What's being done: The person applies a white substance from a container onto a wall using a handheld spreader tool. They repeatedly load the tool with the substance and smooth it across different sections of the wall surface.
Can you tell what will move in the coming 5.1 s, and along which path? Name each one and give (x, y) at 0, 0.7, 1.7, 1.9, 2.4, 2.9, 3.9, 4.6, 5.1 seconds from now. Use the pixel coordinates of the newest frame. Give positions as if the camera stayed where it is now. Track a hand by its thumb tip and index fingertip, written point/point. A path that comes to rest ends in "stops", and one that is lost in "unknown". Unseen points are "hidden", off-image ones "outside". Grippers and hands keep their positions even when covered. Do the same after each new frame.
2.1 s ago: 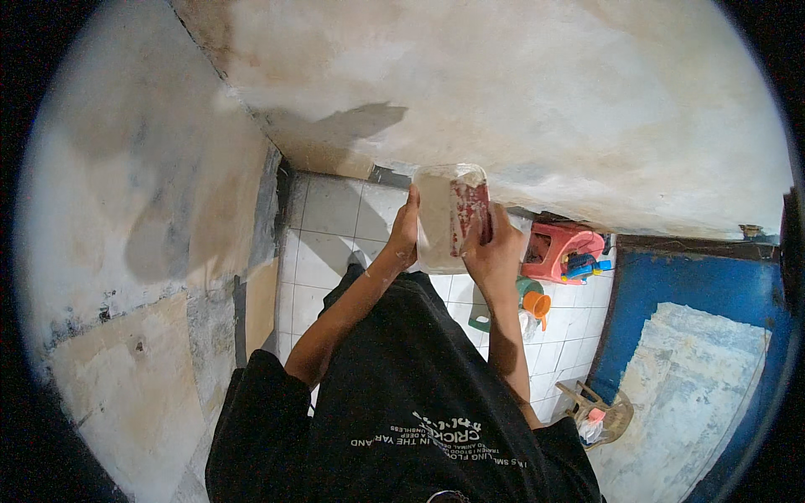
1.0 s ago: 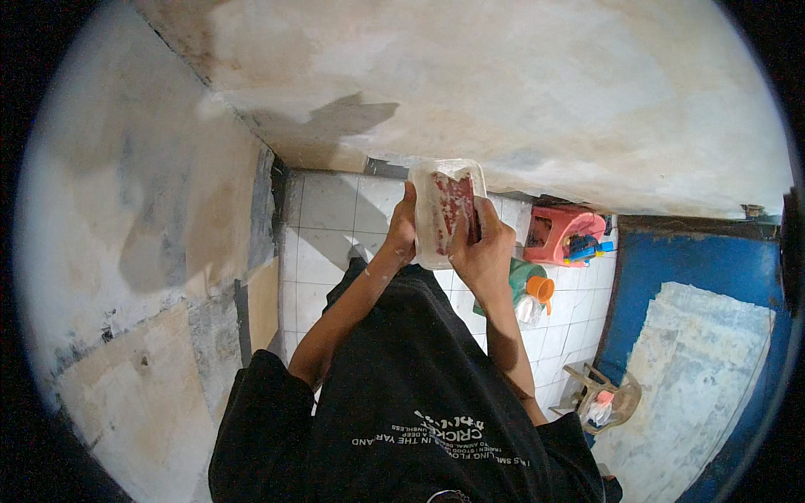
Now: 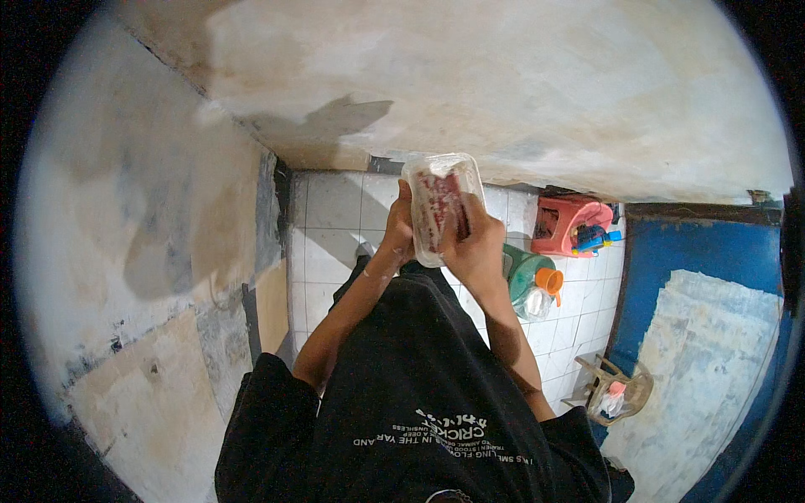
white plastic container: (443, 209) (445, 212) (446, 213) (447, 215) (444, 217) (443, 216) (433, 178) (399, 187) (394, 196)
red plastic putty spreader: (440, 207) (440, 210) (472, 204) (458, 209) (453, 209) (474, 212) (478, 191) (510, 140) (501, 148)
left hand: (395, 180)/(438, 180) (399, 181)/(438, 183) (403, 181)/(441, 181) (405, 184)/(443, 184) (405, 186)/(439, 187) (405, 184)/(436, 185) (394, 152)/(428, 155) (364, 165)/(388, 161) (356, 177)/(372, 170)
right hand: (449, 214)/(450, 204) (449, 217)/(452, 209) (480, 206)/(482, 199) (471, 212)/(472, 201) (465, 214)/(469, 208) (484, 213)/(489, 214) (494, 214)/(488, 202) (526, 140)/(519, 136) (515, 149)/(509, 144)

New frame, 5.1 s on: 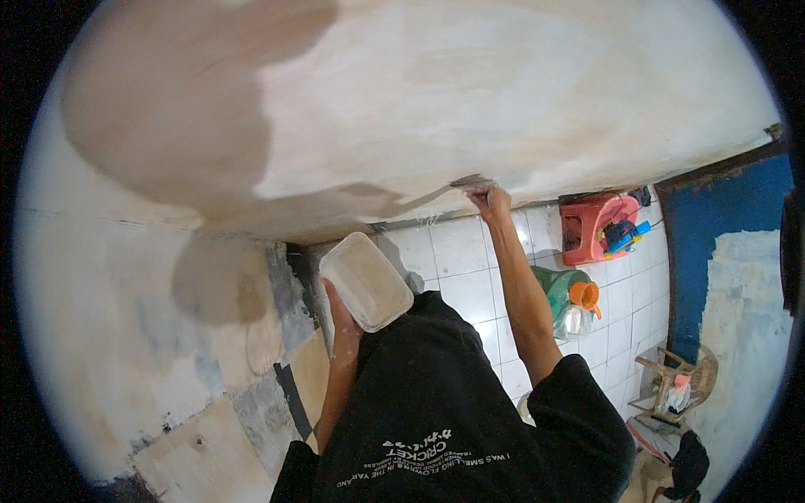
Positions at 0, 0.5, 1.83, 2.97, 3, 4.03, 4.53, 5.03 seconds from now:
white plastic container: (366, 282) (365, 320) (416, 298) (416, 298) (413, 301) (422, 300) (426, 308) (420, 304)
red plastic putty spreader: (473, 187) (512, 183) (502, 199) (458, 181) (460, 178) (507, 190) (502, 192) (498, 203)
left hand: (321, 279)/(343, 261) (322, 328)/(341, 304) (377, 307)/(391, 282) (375, 304)/(394, 284) (373, 307)/(392, 287) (382, 302)/(400, 283) (387, 310)/(406, 290) (380, 309)/(398, 289)
right hand: (487, 183)/(481, 180) (517, 181)/(512, 176) (508, 192)/(501, 187) (466, 179)/(459, 175) (466, 177)/(458, 173) (517, 191)/(506, 188) (514, 195)/(506, 190) (503, 203)/(496, 199)

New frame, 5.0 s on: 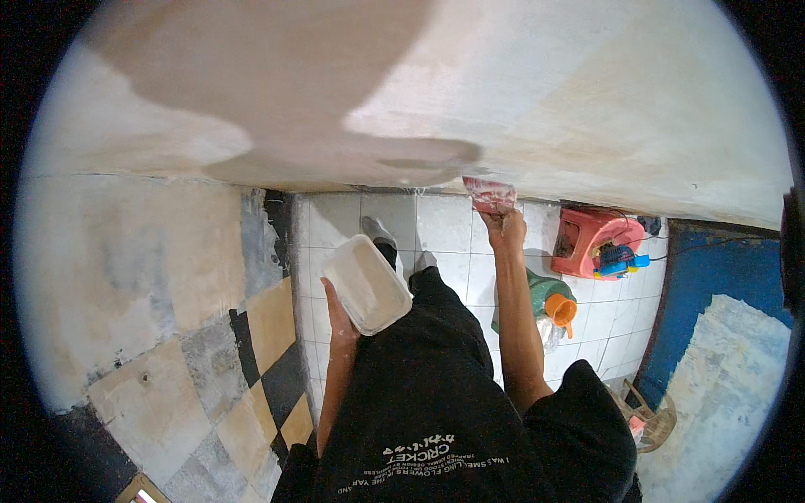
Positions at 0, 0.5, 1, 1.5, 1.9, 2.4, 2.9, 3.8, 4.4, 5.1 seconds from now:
white plastic container: (367, 284) (366, 283) (370, 284) (373, 282) (381, 280) (380, 293) (363, 298) (358, 294) (366, 290) (351, 297)
red plastic putty spreader: (491, 196) (505, 197) (496, 203) (503, 199) (503, 229) (491, 204) (474, 214) (486, 178) (487, 183) (477, 196)
left hand: (321, 280)/(351, 261) (323, 279)/(350, 259) (325, 279)/(352, 261) (329, 273)/(358, 257) (338, 267)/(366, 253) (337, 280)/(364, 267) (321, 288)/(345, 276) (319, 281)/(343, 271) (333, 270)/(353, 264) (319, 279)/(338, 271)
right hand: (495, 198)/(489, 191) (516, 195)/(509, 191) (510, 194)/(499, 193) (507, 199)/(502, 194) (519, 248)/(514, 236) (499, 201)/(492, 191) (480, 213)/(477, 213) (492, 179)/(490, 174) (495, 183)/(491, 181) (481, 199)/(477, 192)

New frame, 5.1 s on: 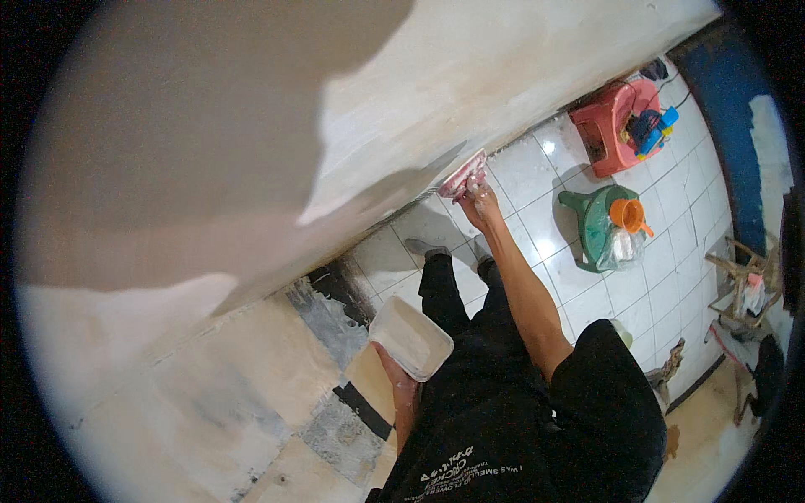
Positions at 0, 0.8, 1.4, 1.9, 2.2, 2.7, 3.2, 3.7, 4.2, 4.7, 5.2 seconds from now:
white plastic container: (410, 340) (397, 328) (400, 328) (399, 327) (397, 324) (397, 325) (398, 324) (398, 324) (388, 330) (379, 336) (388, 330)
red plastic putty spreader: (464, 177) (459, 178) (443, 168) (457, 185) (451, 181) (458, 173) (473, 154) (448, 160) (427, 170) (479, 149) (479, 151)
left hand: (371, 343)/(388, 323) (357, 325)/(379, 308) (361, 323)/(380, 307) (357, 324)/(376, 308) (358, 315)/(379, 302) (360, 311)/(377, 303) unknown
right hand: (469, 177)/(463, 172) (459, 178)/(454, 180) (437, 167)/(433, 164) (462, 193)/(460, 188) (449, 187)/(449, 187) (457, 180)/(455, 182) (473, 157)/(472, 160) (451, 166)/(449, 166) (431, 180)/(431, 176) (479, 157)/(478, 157) (483, 158)/(481, 158)

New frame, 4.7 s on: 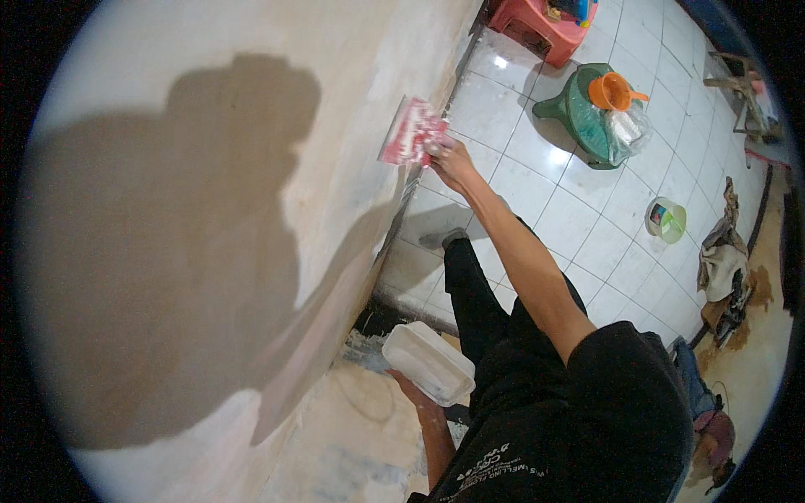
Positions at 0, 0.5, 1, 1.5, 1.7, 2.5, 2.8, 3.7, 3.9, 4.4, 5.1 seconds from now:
red plastic putty spreader: (414, 133) (417, 133) (425, 137) (434, 131) (414, 170) (407, 139) (434, 152) (408, 150) (382, 227) (384, 205) (413, 213)
left hand: (389, 371)/(403, 353) (383, 378)/(398, 344) (390, 363)/(402, 339) (391, 356)/(408, 335) (394, 358)/(413, 332) (383, 354)/(399, 323) (371, 352)/(387, 321) (381, 365)/(401, 336) (378, 377)/(399, 348) (376, 380)/(397, 349) (383, 379)/(403, 351)
right hand: (420, 142)/(419, 142) (426, 138)/(425, 139) (425, 140)/(419, 146) (428, 139)/(428, 144) (426, 180)/(420, 179) (406, 139)/(402, 138) (440, 154)/(438, 153) (412, 166)/(409, 158) (397, 233)/(390, 225) (390, 219)/(384, 216) (419, 226)/(411, 219)

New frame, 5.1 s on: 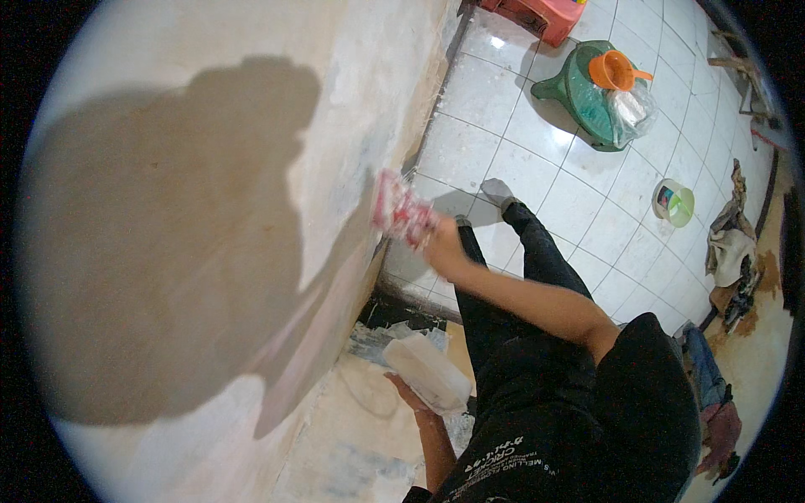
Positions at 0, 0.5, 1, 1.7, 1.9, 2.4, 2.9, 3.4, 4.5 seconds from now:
white plastic container: (426, 373) (431, 373) (421, 361) (443, 340) (442, 346) (454, 377) (462, 410) (458, 416) (400, 398)
red plastic putty spreader: (402, 210) (395, 177) (392, 174) (477, 371) (467, 425) (457, 437) (458, 456) (455, 461) (388, 430)
left hand: (384, 378)/(404, 348) (390, 375)/(414, 347) (375, 363)/(395, 332) (395, 364)/(413, 324) (392, 376)/(409, 325) (410, 401)/(418, 361) (426, 430)/(428, 398) (425, 433)/(429, 404) (370, 416)/(373, 382)
right hand: (410, 223)/(401, 216) (402, 188)/(397, 188) (390, 192)/(386, 187) (517, 390)/(505, 383) (500, 432)/(488, 424) (475, 438)/(458, 436) (467, 457)/(452, 456) (463, 462)/(449, 460) (392, 433)/(376, 425)

